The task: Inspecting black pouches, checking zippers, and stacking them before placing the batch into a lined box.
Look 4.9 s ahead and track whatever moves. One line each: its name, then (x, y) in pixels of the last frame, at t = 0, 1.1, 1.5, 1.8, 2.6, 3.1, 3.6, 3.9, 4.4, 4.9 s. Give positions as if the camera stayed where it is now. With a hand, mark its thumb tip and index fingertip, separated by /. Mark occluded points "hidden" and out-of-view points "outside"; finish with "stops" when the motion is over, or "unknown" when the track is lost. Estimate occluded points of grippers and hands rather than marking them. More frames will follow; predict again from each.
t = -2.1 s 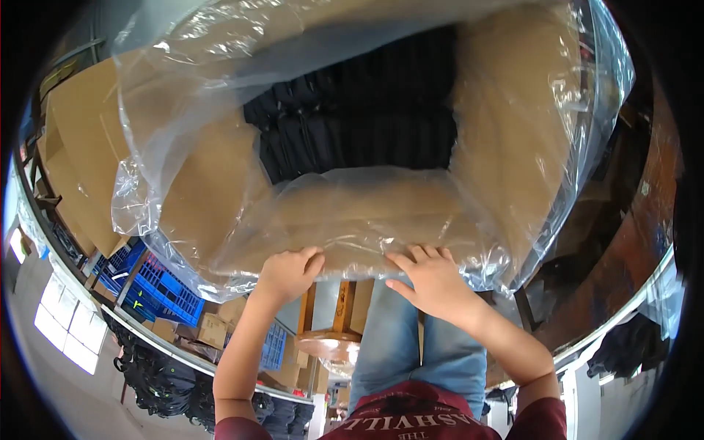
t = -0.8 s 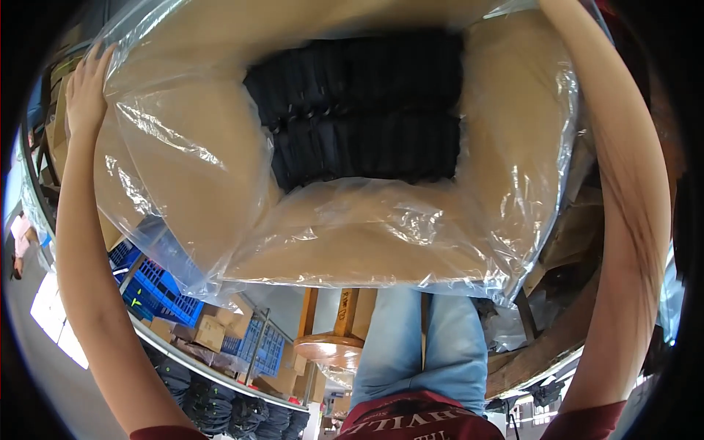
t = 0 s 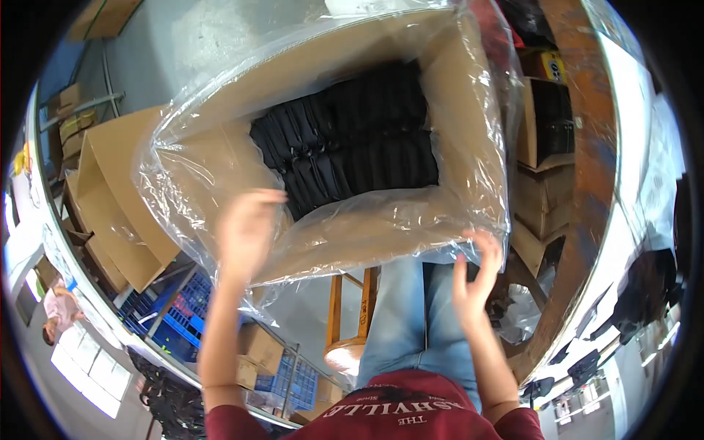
black zippered pouch: hidden (654, 338) (658, 321) hidden (610, 430) (608, 427) hidden hidden hidden outside
left hand: (270, 212)/(276, 199) (607, 324)/(612, 315) (657, 281)/(662, 266) (637, 362)/(644, 350) (637, 358)/(646, 348) (628, 397)/(642, 380) (605, 406)/(607, 411) outside (590, 436)/(595, 433) (597, 399)/(599, 391)
right hand: (463, 259)/(470, 235) (606, 367)/(609, 361) (586, 371)/(587, 368) (615, 395)/(624, 391) (595, 418)/(602, 421) (593, 421)/(597, 424) (573, 432)/(578, 433) outside outside (581, 414)/(588, 399)

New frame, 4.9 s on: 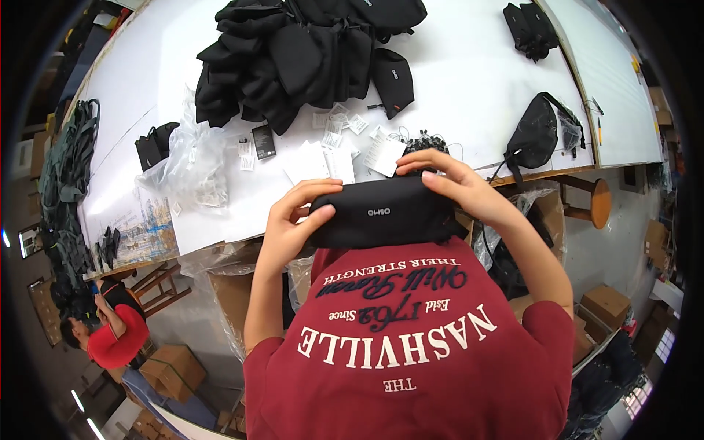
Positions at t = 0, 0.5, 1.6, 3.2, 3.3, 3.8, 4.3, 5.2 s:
black zippered pouch: (383, 213) (402, 137) (519, 99) (463, 88) (457, 89) (463, 96) (448, 103) (432, 95)
left hand: (332, 210)/(339, 191) (328, 174)/(347, 140) (380, 152)/(395, 132) (352, 108)/(378, 102) (367, 105)/(381, 108) (403, 147)/(406, 133) (396, 154)/(387, 125) (391, 141)/(389, 127)
right hand: (420, 181)/(404, 163) (430, 144)/(422, 160) (491, 204)/(505, 190) (464, 194)/(465, 175) (465, 197)/(468, 178) (453, 199)/(453, 182) (452, 192)/(453, 175) (447, 171)/(447, 159)

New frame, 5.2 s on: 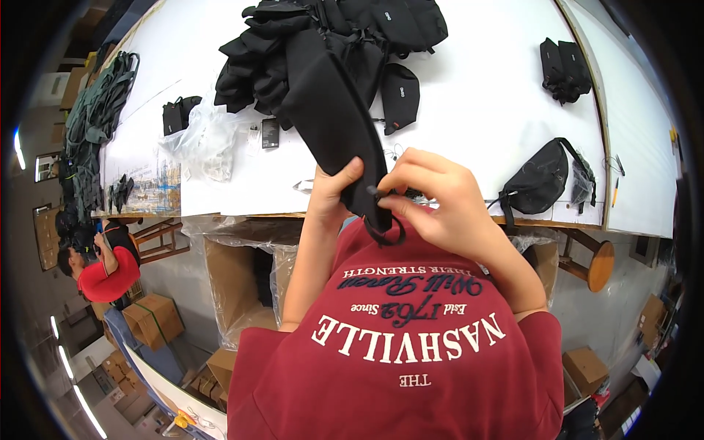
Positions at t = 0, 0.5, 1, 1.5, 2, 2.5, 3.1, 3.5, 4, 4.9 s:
black zippered pouch: (339, 132) (337, 132) (387, 168) (369, 143) (341, 136) (360, 147) (397, 150) (389, 163) (394, 159) (372, 169)
left hand: (355, 160)/(362, 145) (351, 158)/(354, 139) (383, 200)/(392, 160) (358, 152)/(385, 156) (344, 158)/(363, 140) (352, 172)/(383, 150) (376, 185)/(365, 198) (390, 193)/(382, 203) (381, 188)/(373, 167) (360, 189)/(388, 163)
right hand: (392, 198)/(391, 187) (390, 197)/(394, 186) (434, 135)/(440, 122) (397, 202)/(396, 188) (401, 206)/(396, 194) (415, 151)/(424, 112) (447, 164)/(454, 161) (424, 179)/(428, 174) (417, 189)/(423, 184) (412, 168)/(415, 132)

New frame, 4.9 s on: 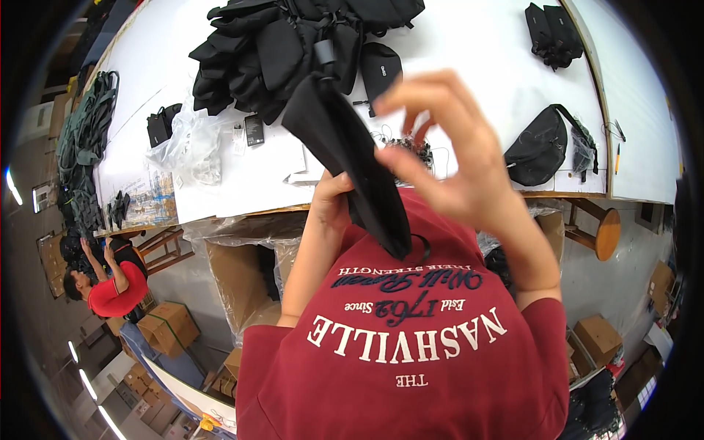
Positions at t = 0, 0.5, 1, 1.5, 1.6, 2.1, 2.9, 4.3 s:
black zippered pouch: (352, 159) (328, 154) (310, 157) (380, 140) (381, 162) (394, 211) (425, 102) (446, 85)
black zippered pouch: (381, 71) (381, 71) (381, 71) (381, 71) (381, 71) (381, 71) (381, 71) (372, 133)
left hand: (340, 182)/(368, 151) (330, 129)/(357, 118) (308, 119)/(331, 121) (340, 160)/(309, 132) (346, 171)/(316, 137) (346, 246)/(343, 219) (319, 124)/(319, 118) (380, 173)/(379, 164)
right hand: (386, 156)/(380, 118) (383, 136)/(383, 126) (391, 204)/(390, 194) (423, 176)/(410, 135) (429, 179)/(425, 142) (460, 248)/(455, 220) (464, 125)/(473, 131) (396, 123)/(380, 139)

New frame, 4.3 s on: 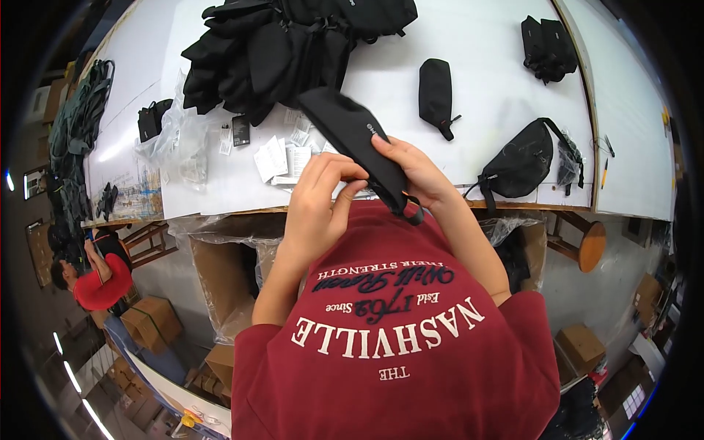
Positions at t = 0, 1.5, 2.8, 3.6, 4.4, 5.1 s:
black zippered pouch: (354, 141) (327, 150) (320, 149) (348, 167) (360, 190) (354, 183)
left hand: (358, 182)/(358, 173) (319, 163)/(335, 147) (310, 151)/(327, 138) (333, 169)/(356, 159) (326, 206)/(312, 212) (351, 223)/(335, 227)
right hand: (379, 132)/(362, 146) (399, 198)/(397, 170) (392, 213)/(392, 207) (384, 162)/(395, 133) (404, 178)/(410, 175) (380, 209)/(387, 202)

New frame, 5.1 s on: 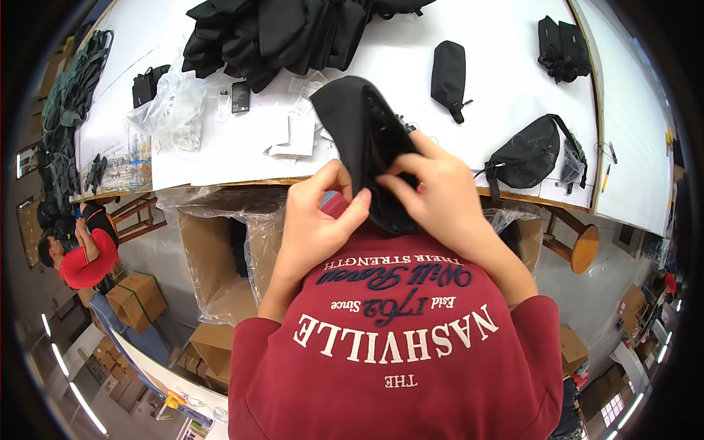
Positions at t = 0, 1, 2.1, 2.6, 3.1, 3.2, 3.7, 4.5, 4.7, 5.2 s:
black zippered pouch: (368, 148) (357, 140) (367, 157) (371, 160) (368, 150) (362, 153) (368, 156) (357, 139) (351, 119) (340, 108)
white paper booklet: hidden (385, 182) (372, 163) hidden hidden hidden hidden hidden hidden hidden
left hand: (361, 194)/(342, 197) (364, 179)/(365, 168) (362, 188)/(353, 187) (364, 184)/(358, 182) (363, 156)/(347, 123) (358, 156)/(359, 134) (357, 157)/(367, 130) (341, 127)/(360, 110) (338, 106)/(357, 98) (324, 93)/(338, 86)
right hand: (392, 180)/(400, 174) (385, 199)/(367, 139) (386, 174)/(394, 165) (386, 180)/(397, 134) (391, 178)/(400, 137) (385, 184)/(391, 144) (398, 117)/(397, 97) (393, 146)/(397, 137) (382, 169)/(385, 161) (394, 169)/(402, 137)

